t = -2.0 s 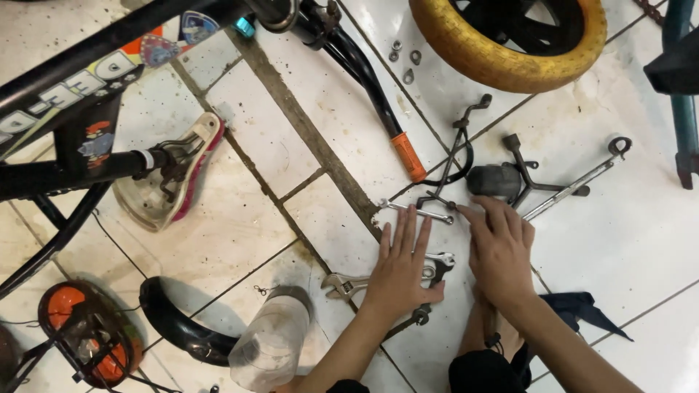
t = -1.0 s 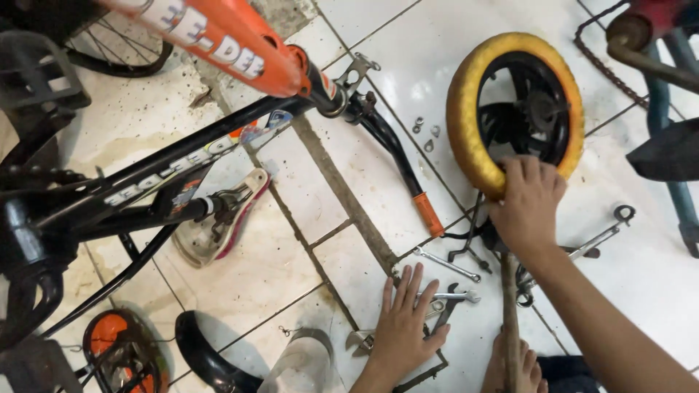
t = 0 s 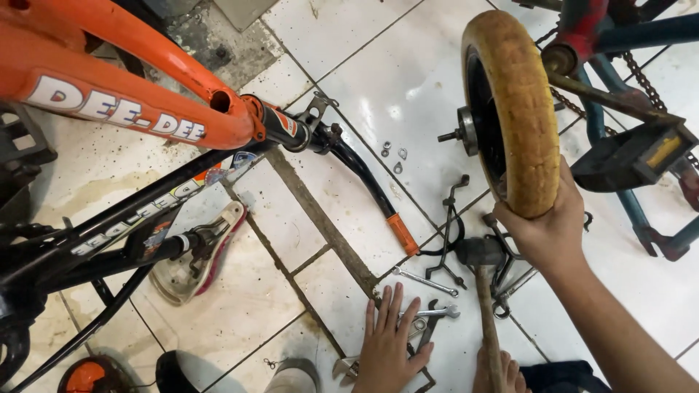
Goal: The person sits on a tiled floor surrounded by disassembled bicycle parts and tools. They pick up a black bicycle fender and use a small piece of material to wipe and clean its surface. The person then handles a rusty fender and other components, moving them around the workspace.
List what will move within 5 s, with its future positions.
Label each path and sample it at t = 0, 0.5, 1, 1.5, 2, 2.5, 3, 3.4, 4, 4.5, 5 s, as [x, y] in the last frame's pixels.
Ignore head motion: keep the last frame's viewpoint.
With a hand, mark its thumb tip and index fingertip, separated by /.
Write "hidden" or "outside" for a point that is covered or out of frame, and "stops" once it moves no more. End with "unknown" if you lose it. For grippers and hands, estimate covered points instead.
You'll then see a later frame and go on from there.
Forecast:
small wheel with yellow tire: [510, 115] [441, 112] [433, 136] [416, 148] stops
silver adjustable wrench: [348, 369] [348, 369] [348, 369] [348, 369] [345, 377] [358, 341] [380, 327] [373, 358] [358, 344] [348, 334] [348, 334]
silver open-end wrench: [433, 312] [433, 312] [433, 312] [433, 312] [397, 323] [423, 330] [414, 328] [407, 328] stops
dark open-end wrench: [428, 327] [428, 327] [428, 327] [428, 327] [400, 336] [422, 339] [419, 321] [411, 327] stops
left hand: [431, 345]/[416, 298] [431, 343]/[418, 296] [430, 340]/[423, 299] [418, 338]/[400, 299] [400, 349]/[384, 317] [412, 348]/[416, 323] [379, 386]/[394, 360] outside outside outside outside
right hand: [500, 210]/[515, 161] [438, 193]/[442, 164] [428, 204]/[425, 176] [432, 278]/[435, 260] [417, 338]/[407, 320] [436, 349]/[433, 334] [416, 338]/[416, 323] [415, 386]/[410, 365] outside outside outside

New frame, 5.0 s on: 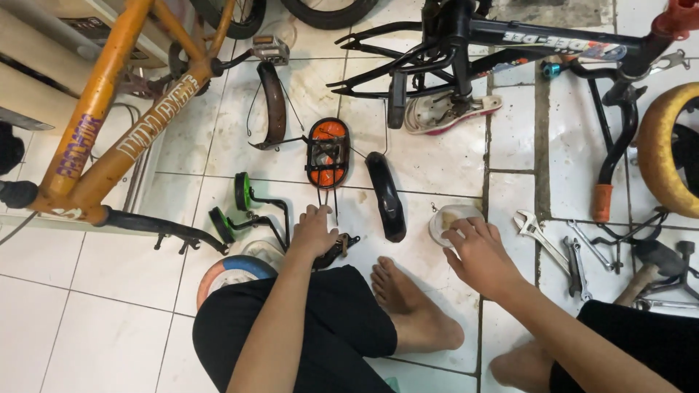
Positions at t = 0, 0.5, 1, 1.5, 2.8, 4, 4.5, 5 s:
orange seat with black rack: [328, 154] [328, 154] [333, 162] [343, 163] [339, 197] [369, 210] [357, 190] [336, 196]
left hand: [334, 231]/[328, 213] [345, 194]/[326, 176] [347, 181]/[338, 175] [349, 173]/[345, 177] [304, 203]/[321, 207] [318, 209]/[314, 208] [302, 186]/[322, 186] [322, 181]/[306, 187]
right hand: [448, 250]/[446, 237] [396, 234]/[395, 226] [356, 212]/[356, 200] [346, 198]/[360, 204] [352, 204]/[359, 221] [381, 219]/[388, 238] [367, 210]/[375, 215] [357, 203]/[370, 230]

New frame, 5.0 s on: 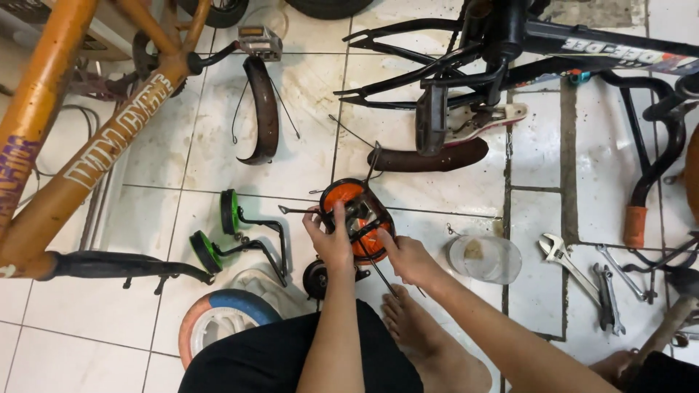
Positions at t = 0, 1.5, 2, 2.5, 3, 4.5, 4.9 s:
black fender with wire stays: [428, 159] [511, 199] [539, 212] [614, 246] [641, 293] [523, 286] [517, 286]
orange seat with black rack: [356, 221] [355, 213] [353, 211] [364, 220] [380, 212] stops
clear plastic container: [484, 258] [484, 258] [484, 258] [484, 258] [503, 272] [512, 267] [512, 267]
left hand: [339, 202]/[318, 207] [328, 212]/[321, 209] [327, 216]/[321, 207] [352, 241]/[338, 247] [536, 294]/[498, 252] [490, 245]/[480, 248] [484, 253]/[473, 248]
right hand: [380, 229]/[392, 256] [560, 212]/[549, 206] [590, 236]/[582, 225] [671, 255]/[661, 230] [654, 316]/[636, 293] [492, 339]/[482, 308] [516, 317]/[512, 290]

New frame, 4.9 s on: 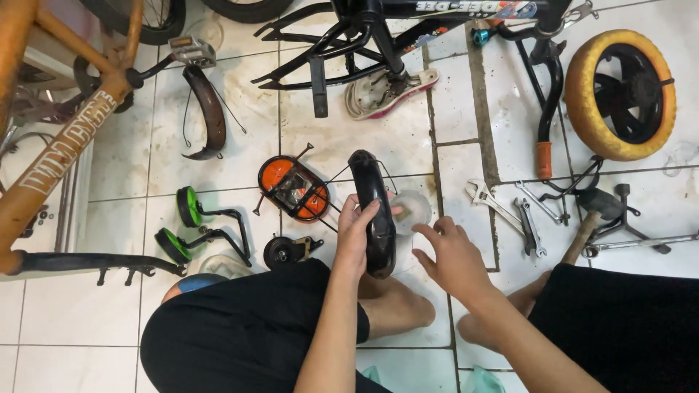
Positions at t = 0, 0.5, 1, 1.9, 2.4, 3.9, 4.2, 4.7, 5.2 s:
black fender with wire stays: [377, 213] [378, 207] [386, 201] [393, 200] [397, 199] [400, 201] [397, 200] [394, 199] [394, 206]
clear plastic container: [411, 211] [420, 218] [431, 222] stops
small yellowish sponge piece: [402, 212] [402, 212] [402, 212] [402, 212] [402, 212] hidden [439, 223] [433, 218] [440, 220]
left hand: [377, 201]/[371, 200] [392, 207]/[381, 193] [401, 220]/[392, 197] [409, 221]/[402, 206] [411, 223]/[404, 206] [414, 206]/[408, 206] [409, 206]/[404, 202] [403, 199]/[399, 195] [391, 192]/[387, 180]
right hand: [420, 251]/[416, 230] [426, 243]/[430, 238] [438, 249]/[445, 246] [442, 252]/[443, 244] [455, 230]/[452, 216] [449, 230]/[450, 233] [454, 234]/[431, 212] [453, 226]/[436, 223] [443, 228]/[440, 224]

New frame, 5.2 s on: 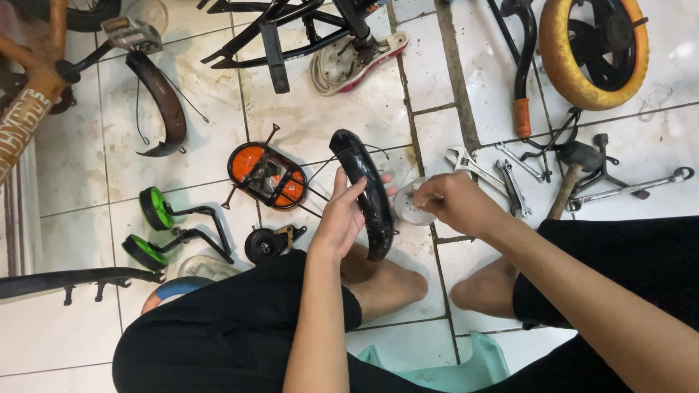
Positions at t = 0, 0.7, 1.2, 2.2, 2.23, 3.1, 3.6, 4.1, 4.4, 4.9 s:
black fender with wire stays: [369, 192] [366, 201] [368, 199] [376, 204] [376, 205] [382, 204] [387, 209] [387, 202] [398, 207] [398, 216]
small yellowish sponge piece: [419, 200] [421, 202] [424, 199] [423, 200] [418, 196] [410, 185] [392, 191] [389, 188] [407, 169] [384, 194]
left hand: [363, 178]/[359, 165] [348, 177]/[353, 173] [357, 182]/[357, 174] [357, 178]/[374, 165] [357, 179]/[375, 166] [368, 180]/[383, 169] [381, 181]/[393, 169] [375, 183]/[390, 169] [382, 190]/[403, 173] [378, 191]/[401, 170]
right hand: [423, 207]/[419, 204] [417, 210]/[412, 203] [418, 210]/[417, 199] [425, 207]/[413, 201] [424, 203]/[413, 196] [414, 193]/[403, 180] [395, 199]/[386, 186] [402, 199]/[383, 196] [411, 176]/[406, 162] [389, 197]/[382, 195]

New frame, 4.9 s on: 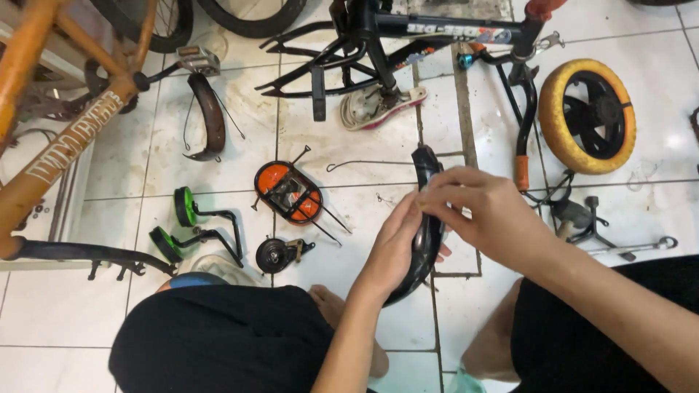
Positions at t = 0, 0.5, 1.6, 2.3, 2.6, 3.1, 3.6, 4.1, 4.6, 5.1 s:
black fender with wire stays: [427, 229] [432, 205] [451, 220] [449, 217] [441, 214] [436, 214] [429, 210] [429, 208] [417, 219] [423, 209]
small yellowish sponge piece: [424, 204] [435, 181] [474, 169] [473, 179] [478, 180] [470, 191] [445, 218] [447, 176] [438, 227] [436, 237]
left hand: [415, 204]/[434, 191] [428, 220]/[434, 196] [473, 270]/[455, 232] [462, 262]/[458, 225] [450, 226]/[450, 217] [440, 222]/[446, 207] [419, 206]/[438, 206] [398, 191]/[442, 181] [395, 205]/[423, 189] [414, 201]/[422, 182]
right hand: [428, 207]/[423, 205] [442, 184]/[436, 177] [479, 176]/[475, 170] [481, 187]/[472, 179] [482, 186]/[484, 184] [478, 202]/[467, 195] [458, 227]/[450, 220] [457, 186]/[451, 179] [449, 234]/[439, 232] [445, 239]/[443, 244]

